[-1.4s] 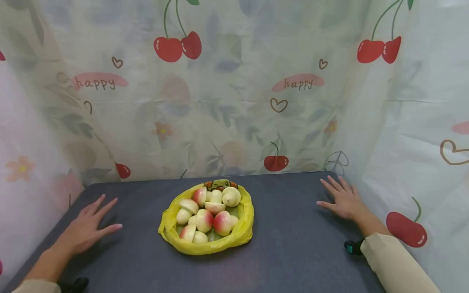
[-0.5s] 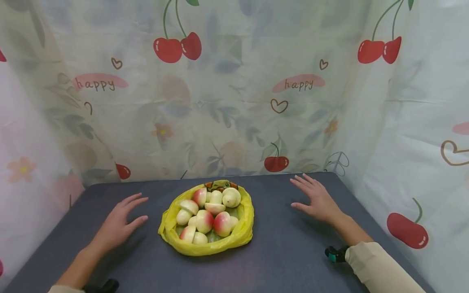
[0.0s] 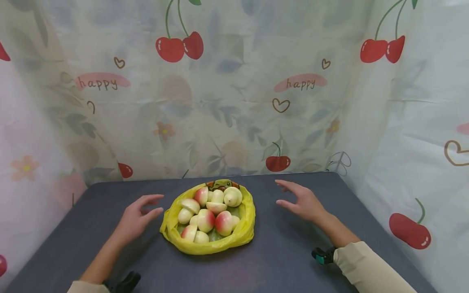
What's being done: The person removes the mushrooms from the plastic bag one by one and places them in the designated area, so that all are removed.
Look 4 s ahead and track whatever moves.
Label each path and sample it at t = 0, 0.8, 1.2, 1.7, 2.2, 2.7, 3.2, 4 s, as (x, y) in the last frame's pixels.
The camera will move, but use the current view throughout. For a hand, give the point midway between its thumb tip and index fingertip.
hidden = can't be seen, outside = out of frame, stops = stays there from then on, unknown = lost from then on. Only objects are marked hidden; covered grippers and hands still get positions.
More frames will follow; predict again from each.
red-tipped cream toy mushroom: (226, 222) (226, 222) (226, 222) (226, 222) (226, 224) (226, 221) (231, 206) (242, 176)
left hand: (167, 200) (179, 202) (181, 207) (181, 211) stops
right hand: (275, 191) (244, 198) (233, 204) (227, 214) (226, 219) (226, 215) (232, 201) (243, 175)

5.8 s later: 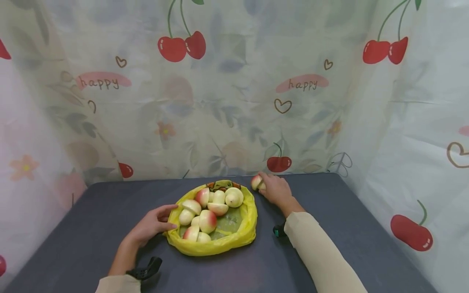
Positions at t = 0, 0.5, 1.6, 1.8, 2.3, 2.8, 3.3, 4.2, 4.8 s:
right hand: (258, 180) (258, 181) (262, 184) (258, 184) (245, 179) (231, 180) (227, 186) (230, 196) (234, 196)

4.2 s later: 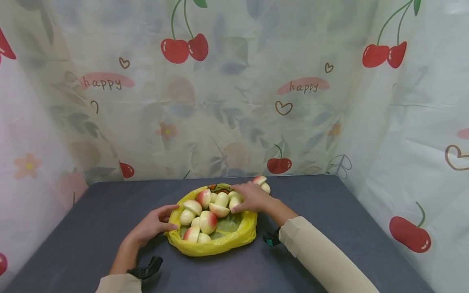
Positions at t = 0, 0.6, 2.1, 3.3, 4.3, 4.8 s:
cream toy mushroom: (235, 200) (238, 199) (277, 182) (280, 184) stops
right hand: (231, 197) (235, 196) (274, 181) (276, 180) (274, 181) (272, 182)

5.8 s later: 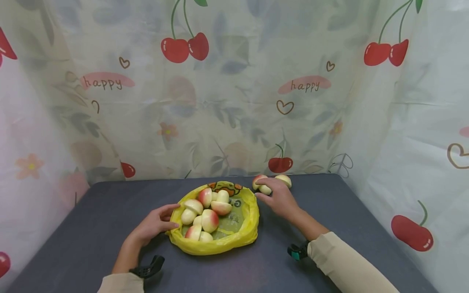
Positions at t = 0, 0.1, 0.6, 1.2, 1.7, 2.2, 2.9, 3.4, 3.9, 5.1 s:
red-tipped cream toy mushroom: (222, 203) (222, 203) (222, 203) (222, 203) (222, 203) (222, 203) (229, 196) (244, 181) (261, 170) (296, 168)
right hand: (255, 188) (252, 188) (237, 184) (222, 184) (218, 192) (218, 197) (228, 189) (242, 177) (259, 165) (296, 164)

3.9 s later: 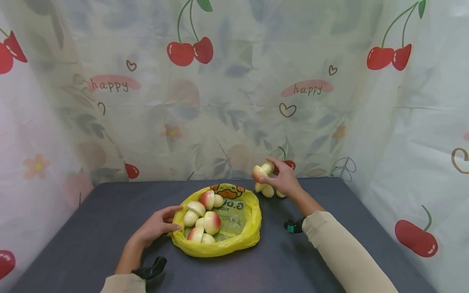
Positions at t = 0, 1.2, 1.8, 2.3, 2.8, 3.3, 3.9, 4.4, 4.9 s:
red-tipped cream toy mushroom: (263, 172) (299, 171) (309, 185) (312, 190) (311, 192) (305, 188) stops
right hand: (261, 167) (299, 167) (309, 180) (313, 187) (313, 191) (307, 187) (305, 186) (306, 187) (301, 184)

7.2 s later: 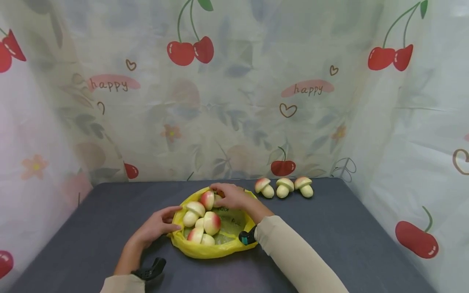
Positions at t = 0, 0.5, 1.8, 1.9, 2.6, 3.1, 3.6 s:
red-tipped cream toy mushroom: (210, 200) (211, 200) (221, 204) (224, 200) (243, 180) (266, 169) (292, 167)
right hand: (212, 193) (210, 197) (222, 199) (224, 196) (243, 178) (266, 169) (291, 167)

